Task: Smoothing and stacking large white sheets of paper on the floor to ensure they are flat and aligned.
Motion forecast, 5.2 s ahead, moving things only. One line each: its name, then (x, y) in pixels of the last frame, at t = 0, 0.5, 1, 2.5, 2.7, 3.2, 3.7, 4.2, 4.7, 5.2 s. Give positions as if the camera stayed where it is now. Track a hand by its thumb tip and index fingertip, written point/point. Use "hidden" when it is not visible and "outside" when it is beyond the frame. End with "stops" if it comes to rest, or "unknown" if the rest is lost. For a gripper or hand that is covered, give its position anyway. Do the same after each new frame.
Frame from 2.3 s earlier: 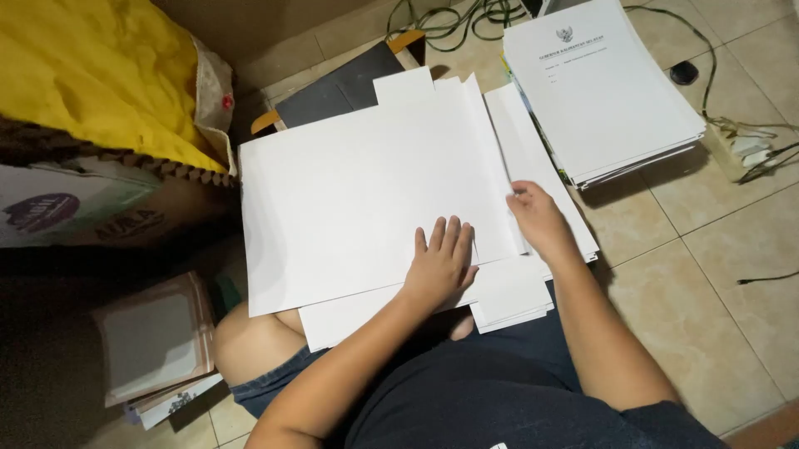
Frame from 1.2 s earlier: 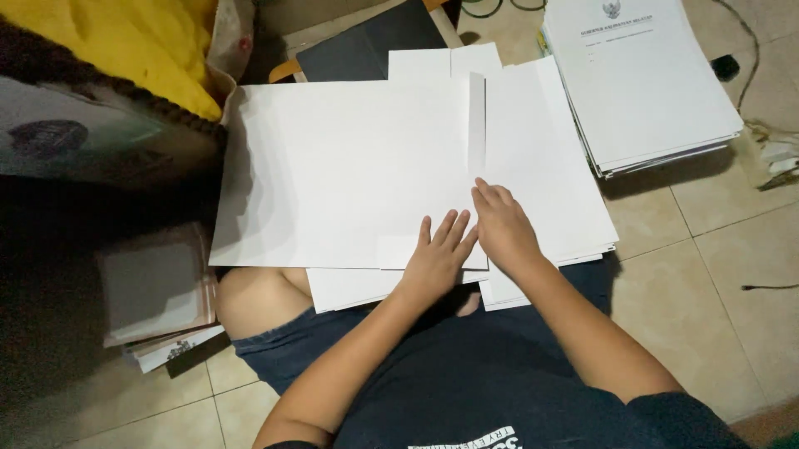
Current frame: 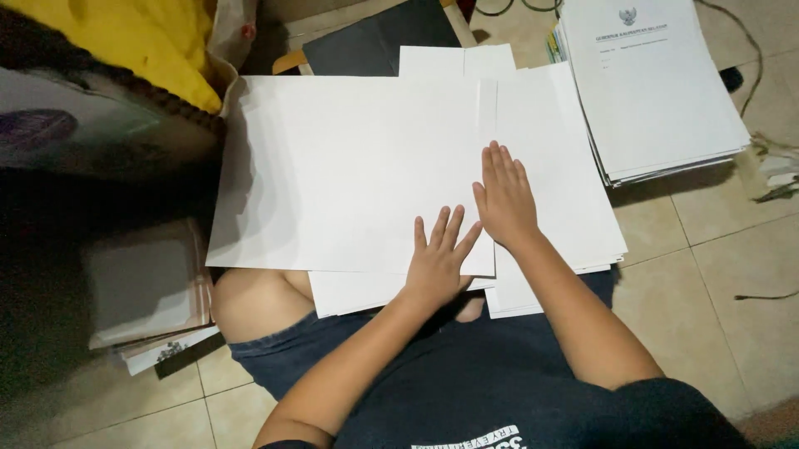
white paper folder with printed emblem: (360, 175) (362, 176) (362, 177) (361, 176) (362, 176) (374, 177) (548, 230) (424, 177) (428, 171) (429, 187)
left hand: (473, 275)/(479, 225) (477, 274)/(481, 224) (475, 274)/(480, 224) (474, 275)/(480, 225) (475, 275)/(480, 224) (467, 264)/(493, 249) (434, 298)/(462, 287) (327, 158)/(322, 144) (313, 170)/(302, 149) (337, 190)/(303, 164)
right hand: (475, 182)/(485, 154) (477, 163)/(487, 135) (475, 124)/(486, 96) (475, 169)/(487, 141) (476, 128)/(488, 101) (573, 146)/(550, 130) (589, 189)/(597, 166) (526, 160)/(536, 141) (532, 172)/(538, 145) (467, 199)/(474, 168)

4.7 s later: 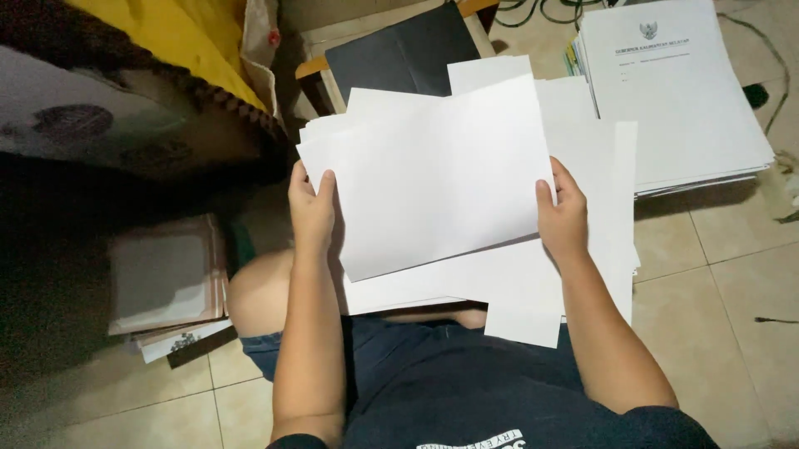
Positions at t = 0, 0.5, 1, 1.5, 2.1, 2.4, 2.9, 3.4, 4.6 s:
left hand: (328, 173)/(318, 152) (350, 193)/(318, 166) (397, 194)/(375, 165) (403, 173)/(389, 146) (416, 180)/(410, 152) (353, 182)/(326, 162) (388, 173)/(378, 144) (377, 156)/(368, 129) (445, 184)/(441, 155)
right hand: (543, 183)/(551, 157) (478, 207)/(485, 177) (460, 163)/(482, 134) (489, 185)/(502, 156) (434, 160)/(441, 131) (509, 170)/(522, 142) (482, 152)/(494, 120) (504, 198)/(516, 168) (445, 161)/(454, 132)

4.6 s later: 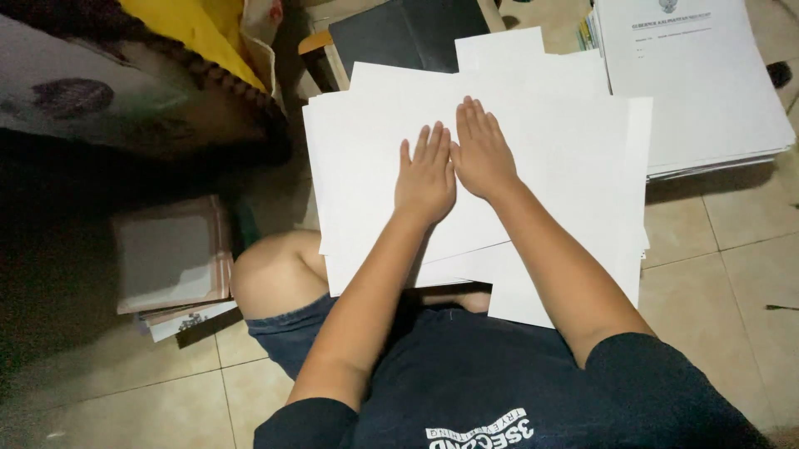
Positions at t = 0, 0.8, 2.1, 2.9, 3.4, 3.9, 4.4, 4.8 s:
white paper folder with printed emblem: (443, 166) (440, 169) (702, 111) (682, 67) (693, 76) stops
white paper folder sheet with tabs: (481, 198) (481, 198) (468, 190) (418, 177) (453, 171) (461, 168) (418, 152) (419, 150)
left hand: (451, 163)/(447, 134) (465, 239)/(456, 198) (381, 184)/(331, 184) (282, 208)/(280, 210) (308, 205)/(312, 207) (316, 204)/(316, 202) (288, 195)/(285, 190) (282, 182)/(276, 182)
right hand: (451, 140)/(461, 110) (517, 193)/(544, 163) (712, 195)/(721, 178) (759, 94)/(774, 81) (764, 62)/(749, 42) unknown

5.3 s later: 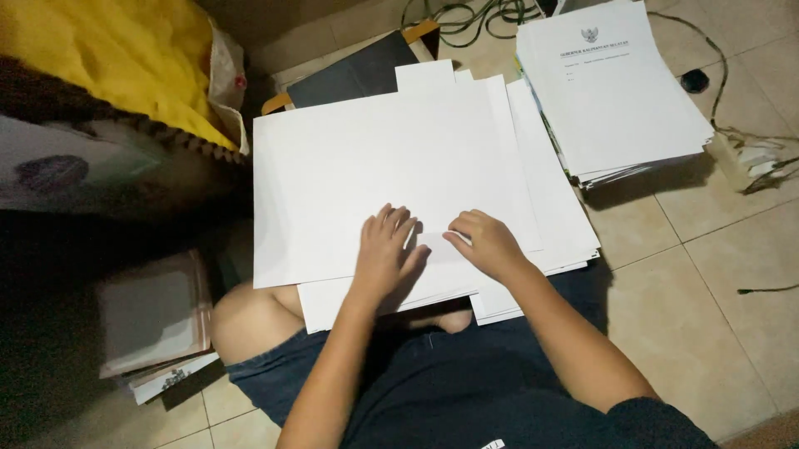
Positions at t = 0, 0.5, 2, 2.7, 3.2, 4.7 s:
white paper folder sheet with tabs: (392, 183) (391, 185) (389, 170) (389, 167) (389, 166) (359, 194)
left hand: (419, 244)/(411, 218) (432, 277)/(427, 229) (419, 238)/(409, 205) (421, 240)/(409, 205) (429, 230)/(411, 203) (436, 267)/(450, 234)
right hand: (449, 235)/(451, 234) (437, 256)/(434, 231) (430, 196)/(437, 177) (418, 197)/(428, 179) (445, 192)/(453, 174) (475, 212)/(466, 195)

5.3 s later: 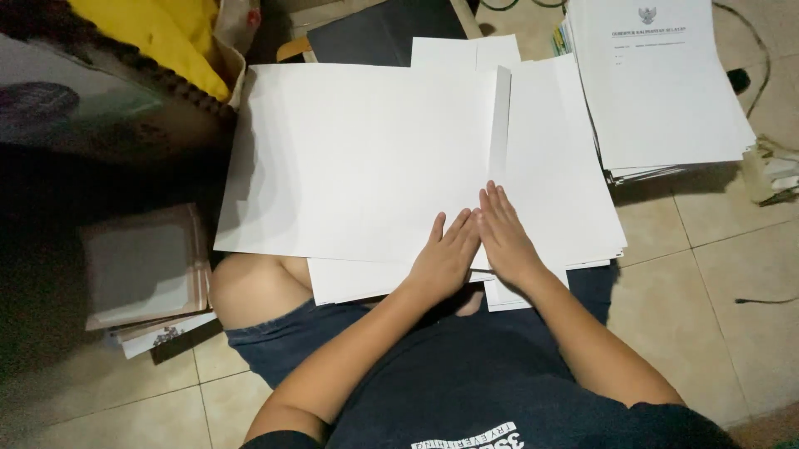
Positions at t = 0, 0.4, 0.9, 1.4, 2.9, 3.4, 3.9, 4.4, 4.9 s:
white paper folder sheet with tabs: (365, 162) (368, 165) (369, 165) (370, 164) (371, 159) (371, 164) (369, 161) (370, 163) (465, 193)
left hand: (463, 262)/(484, 223) (467, 265)/(489, 226) (471, 268)/(495, 235) (479, 265)/(490, 225) (481, 265)/(490, 220) (481, 265)/(491, 222) (478, 268)/(489, 222) (472, 265)/(489, 223) (499, 334)/(528, 327)
right hand: (482, 213)/(485, 188) (486, 147)/(497, 118) (487, 112)/(498, 84) (488, 178)/(497, 148) (489, 109)/(501, 82) (487, 157)/(498, 128) (488, 168)/(499, 141) (488, 130)/(498, 105) (607, 152)/(588, 138)

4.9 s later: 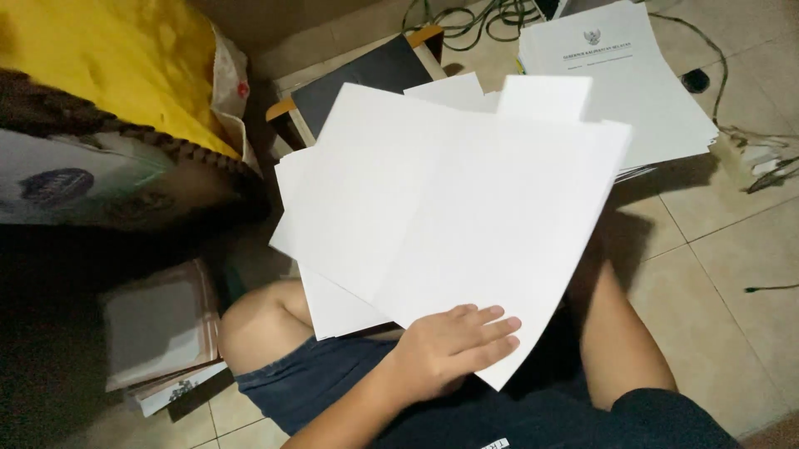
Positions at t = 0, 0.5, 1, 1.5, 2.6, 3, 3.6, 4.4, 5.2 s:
white paper folder sheet with tabs: (443, 218) (427, 183) (415, 189) stops
left hand: (482, 347)/(508, 337) (319, 210)/(311, 209) (342, 188)/(328, 164) (388, 182)/(365, 157) (373, 184)/(346, 159) (380, 183)/(362, 158) (373, 187)/(360, 161) (370, 184)/(349, 160) (395, 176)/(386, 151)
right hand: (573, 163)/(555, 152) (519, 158)/(525, 161) (419, 181)/(427, 158) (430, 146)/(451, 118) (446, 145)/(458, 115) (431, 147)/(437, 118) (431, 147)/(439, 118) (435, 154)/(451, 123) (403, 152)/(409, 124)

